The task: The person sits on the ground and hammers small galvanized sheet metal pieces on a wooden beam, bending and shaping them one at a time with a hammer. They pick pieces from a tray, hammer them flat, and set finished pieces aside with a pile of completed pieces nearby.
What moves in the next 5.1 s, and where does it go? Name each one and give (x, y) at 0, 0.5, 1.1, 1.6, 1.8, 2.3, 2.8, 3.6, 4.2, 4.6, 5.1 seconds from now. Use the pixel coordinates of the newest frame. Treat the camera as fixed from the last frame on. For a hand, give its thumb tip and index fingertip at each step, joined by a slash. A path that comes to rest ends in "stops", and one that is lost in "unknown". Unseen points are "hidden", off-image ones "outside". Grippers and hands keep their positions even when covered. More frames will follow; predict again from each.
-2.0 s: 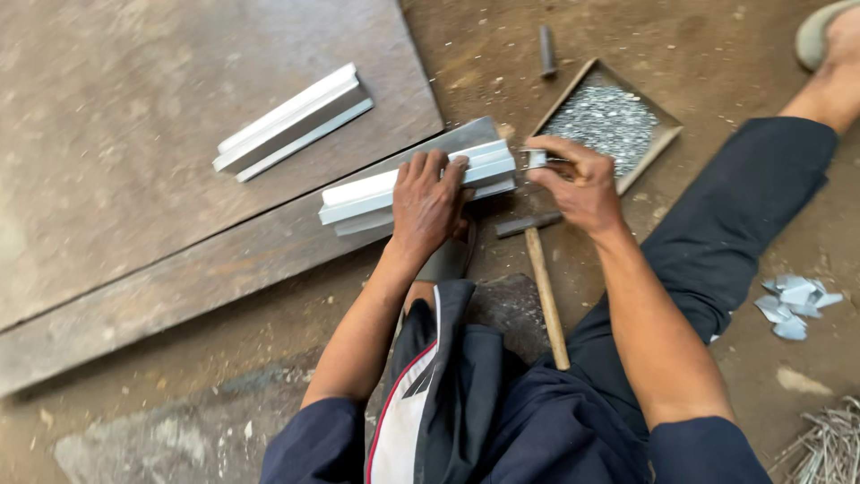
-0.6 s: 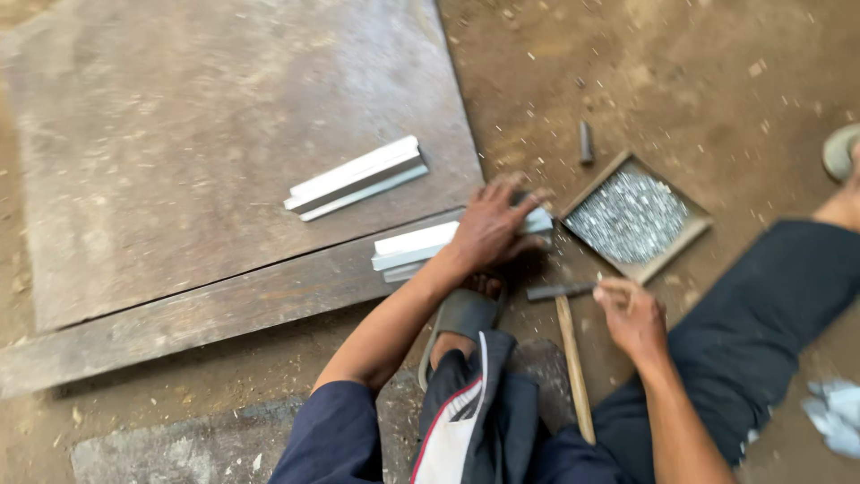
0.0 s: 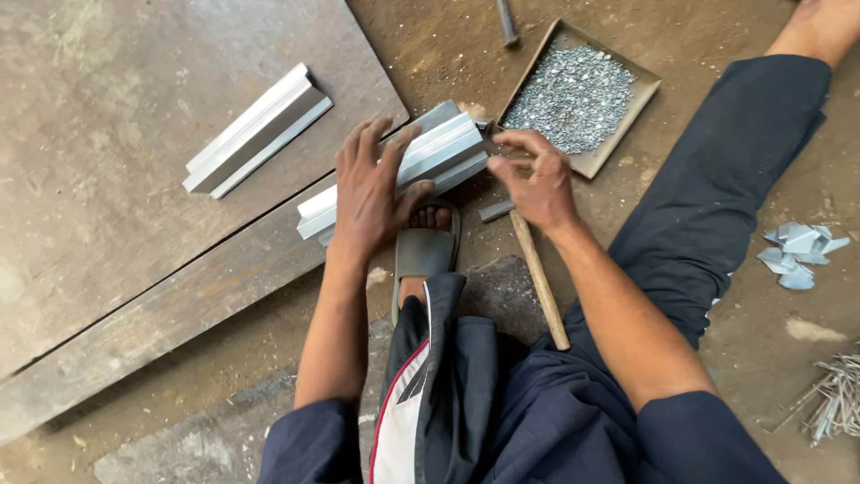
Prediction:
long folded galvanized metal channel: (394, 177) (441, 185) (471, 177) (427, 151) (327, 210) (333, 206) (347, 191) (387, 182) (386, 190) (391, 187) (388, 182)
small sheet metal end cap: (484, 128) (484, 128) (484, 128) (484, 128) (484, 128) (473, 116) (524, 113) (478, 136) hidden hidden hidden
left hand: (429, 184)/(416, 136) (447, 164)/(435, 94) (475, 160)/(469, 127) (458, 176)/(405, 65) (396, 204)/(379, 121) (405, 197)/(402, 143) (418, 184)/(403, 143) (454, 175)/(437, 135) (447, 176)/(430, 146) (449, 173)/(427, 127) (467, 154)/(473, 128)
right hand: (493, 157)/(499, 144) (486, 165)/(483, 141) (472, 180)/(476, 143) (462, 199)/(465, 170) (515, 134)/(518, 127) (479, 117)/(460, 106) (517, 122)/(519, 89) (476, 158)/(463, 122) (462, 148)/(452, 132) (475, 181)/(478, 128) (582, 130)/(585, 118)

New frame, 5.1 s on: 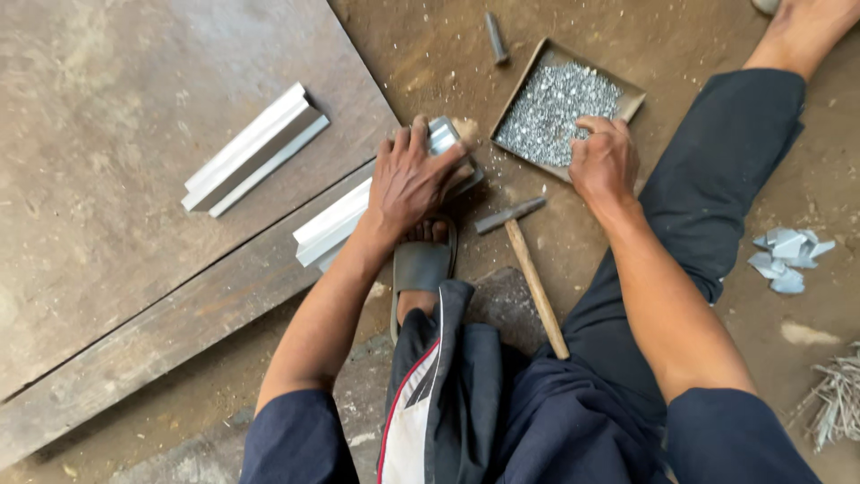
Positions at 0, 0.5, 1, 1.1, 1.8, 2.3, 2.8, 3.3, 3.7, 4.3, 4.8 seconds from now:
long folded galvanized metal channel: (383, 196) (378, 189) (378, 169) (378, 168) (374, 164) (384, 177) stops
small steel hammer with wooden handle: (529, 270) (529, 270) (529, 270) (529, 270) (529, 270) (529, 270) (530, 213) (512, 183) (492, 177) (522, 182) (500, 156)
left hand: (460, 168)/(466, 142) (452, 146)/(460, 122) (464, 90)/(476, 87) (465, 90)/(475, 86) (446, 75)/(455, 103) (460, 96)/(469, 120) (461, 93)/(469, 99) (462, 86)/(472, 98) (465, 89)/(471, 93) (463, 87)/(469, 101) (458, 87)/(469, 106)
right hand: (572, 143)/(575, 131) (581, 111)/(582, 129) (546, 153)/(545, 148) (529, 162)/(530, 155) (463, 140)/(459, 134) (519, 219)/(537, 197) (539, 240)/(543, 263) (520, 213)/(524, 221) (516, 212)/(523, 223) (535, 214)/(527, 235) (524, 198)/(524, 220)

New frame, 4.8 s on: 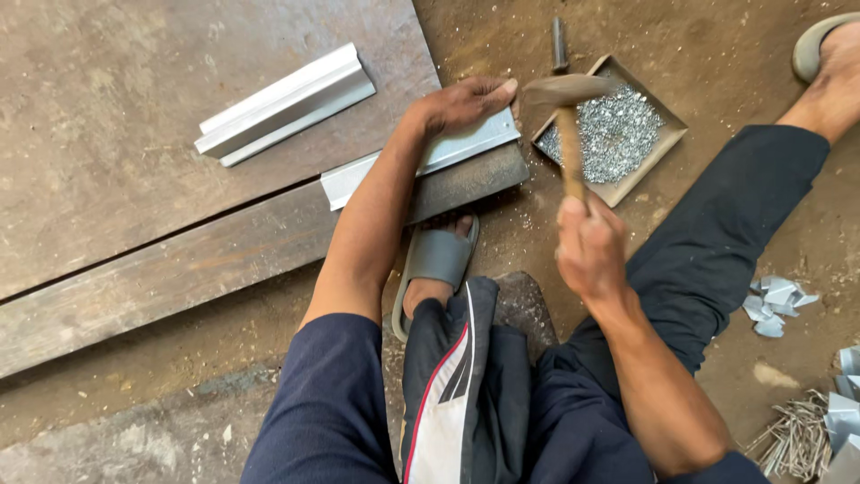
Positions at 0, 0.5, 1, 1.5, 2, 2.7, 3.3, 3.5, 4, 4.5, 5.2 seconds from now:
long folded galvanized metal channel: (421, 156) (421, 156) (418, 155) (425, 193) (446, 195) (450, 193) (440, 191) (437, 189) (435, 190) (444, 199) (440, 200)
small steel hammer with wooden handle: (571, 159) (615, 148) (546, 170) (614, 262) (599, 218) (594, 237) (557, 285) stops
left hand: (524, 84)/(523, 107) (527, 84)/(522, 114) (523, 86)/(521, 96) (491, 191)/(508, 149) (496, 196)/(521, 168) (502, 194)/(528, 166) (493, 189)/(521, 159) (490, 191)/(520, 157) (490, 188)/(519, 155) (495, 206)/(525, 176) (494, 202)/(522, 172)
right hand: (575, 205)/(568, 227) (588, 206)/(577, 229) (563, 201)/(566, 216) (584, 278)/(590, 304) (561, 234)/(575, 260) (557, 254)/(571, 274) (591, 145)/(589, 139) (586, 138)/(583, 138) (595, 142)/(593, 136) (547, 166)/(546, 157) (528, 168)/(525, 150)

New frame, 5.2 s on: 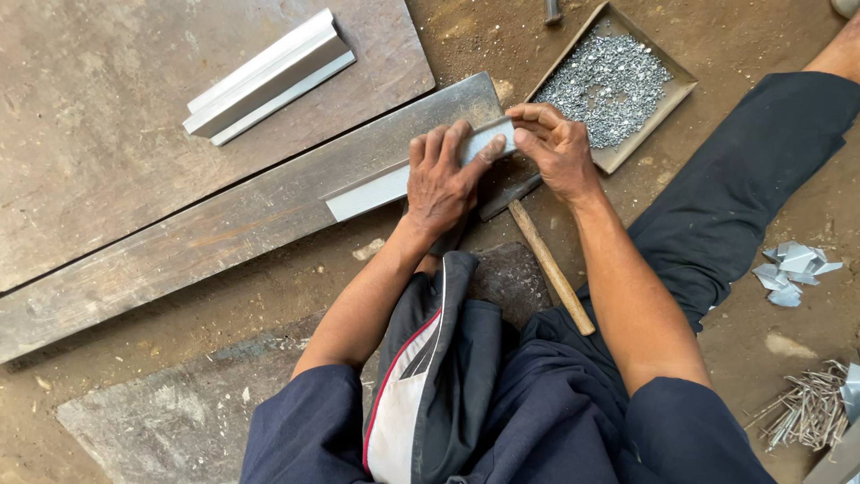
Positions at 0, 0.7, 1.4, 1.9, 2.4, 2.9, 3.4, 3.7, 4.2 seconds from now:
small steel hammer with wooden handle: (543, 255) (543, 255) (485, 191) (559, 265) (579, 200) (554, 193) (549, 176) (595, 189) (832, 331)
left hand: (479, 171)/(504, 138) (498, 164)/(512, 103) (499, 160)/(514, 102) (501, 160)/(514, 101) (501, 160)/(513, 99) (500, 160)/(516, 95) (501, 161)/(514, 100) (501, 160)/(513, 94) (499, 158)/(514, 93)
right hand: (513, 133)/(510, 114) (510, 134)/(520, 108) (541, 224)/(534, 233) (542, 255)/(535, 236) (558, 230)/(577, 249) (562, 216)/(557, 224) (554, 209)/(557, 232) (595, 238)/(578, 250) (694, 318)/(662, 302)

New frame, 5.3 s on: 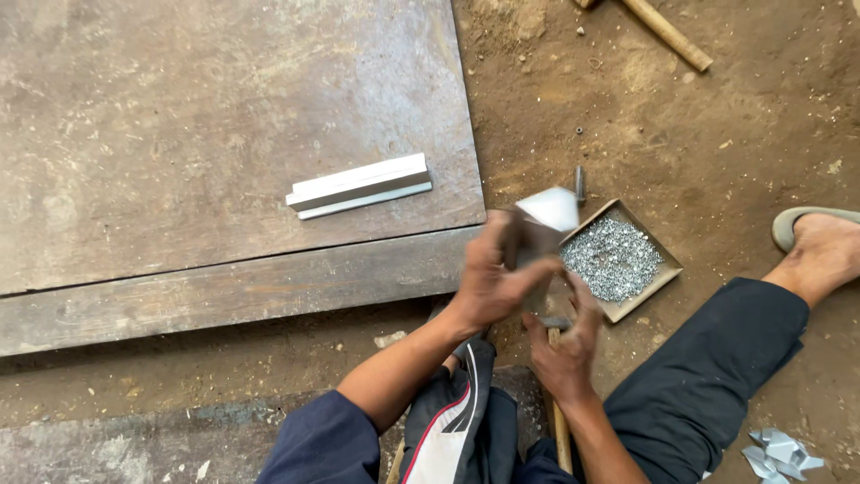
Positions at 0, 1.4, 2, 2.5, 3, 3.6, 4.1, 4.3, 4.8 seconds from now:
long folded galvanized metal channel: (535, 231) (427, 265) (422, 255) (443, 263) (447, 257) stops
small sheet metal end cap: hidden hidden (779, 475) outside (607, 367) (596, 354) (587, 345) (582, 318) (581, 301)
left hand: (545, 265)/(523, 235) (490, 285)/(488, 258) (486, 280)/(483, 253) (505, 285)/(508, 258) (607, 389)/(628, 325) (588, 362)/(609, 301) (583, 334)/(580, 286) (582, 320)/(575, 319) (542, 300)/(535, 263)
right hand: (528, 308)/(566, 278) outside (769, 452)/(788, 476) outside (609, 396)/(631, 389) (562, 361)/(578, 342) (569, 347)/(590, 330) (579, 331)/(596, 313) (568, 311)/(582, 284)

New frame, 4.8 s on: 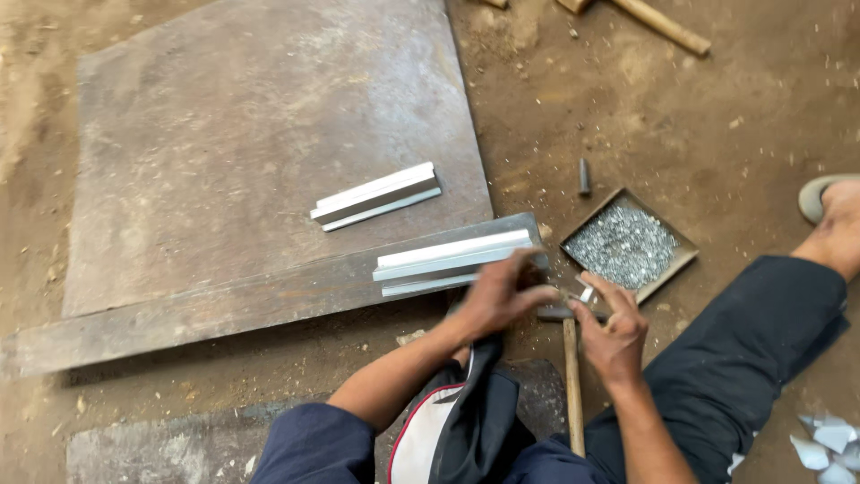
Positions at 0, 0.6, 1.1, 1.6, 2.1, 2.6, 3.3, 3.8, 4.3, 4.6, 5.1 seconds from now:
long folded galvanized metal channel: (454, 262) (482, 268) (483, 271) (483, 267) (483, 257) (482, 259) (477, 255) (476, 248) (475, 248) (474, 251) (467, 241)
small steel hammer with wooden handle: (572, 370) (572, 370) (572, 370) (572, 370) (600, 359) (627, 282) (607, 340) (574, 384) stops
small sheet metal end cap: (587, 293) (567, 257) (566, 260) hidden hidden hidden hidden hidden hidden hidden hidden
left hand: (546, 293)/(538, 258) (519, 276)/(512, 248) (518, 276)/(515, 251) (522, 277)/(522, 241) (563, 258)/(564, 223) (555, 252)/(562, 226) (551, 251)/(556, 225) (550, 247)/(567, 231) (560, 248)/(565, 228) (554, 231)/(559, 226) (551, 210)/(550, 228)
right hand: (575, 304)/(587, 276) (555, 271)/(555, 244) (557, 270)/(562, 252) (555, 306)/(572, 311) (580, 365)/(584, 373) (621, 284)/(614, 317) (603, 334)/(598, 368) (620, 276)/(627, 275) (639, 255)/(633, 276) (627, 275)/(626, 271) (547, 258)/(546, 252)

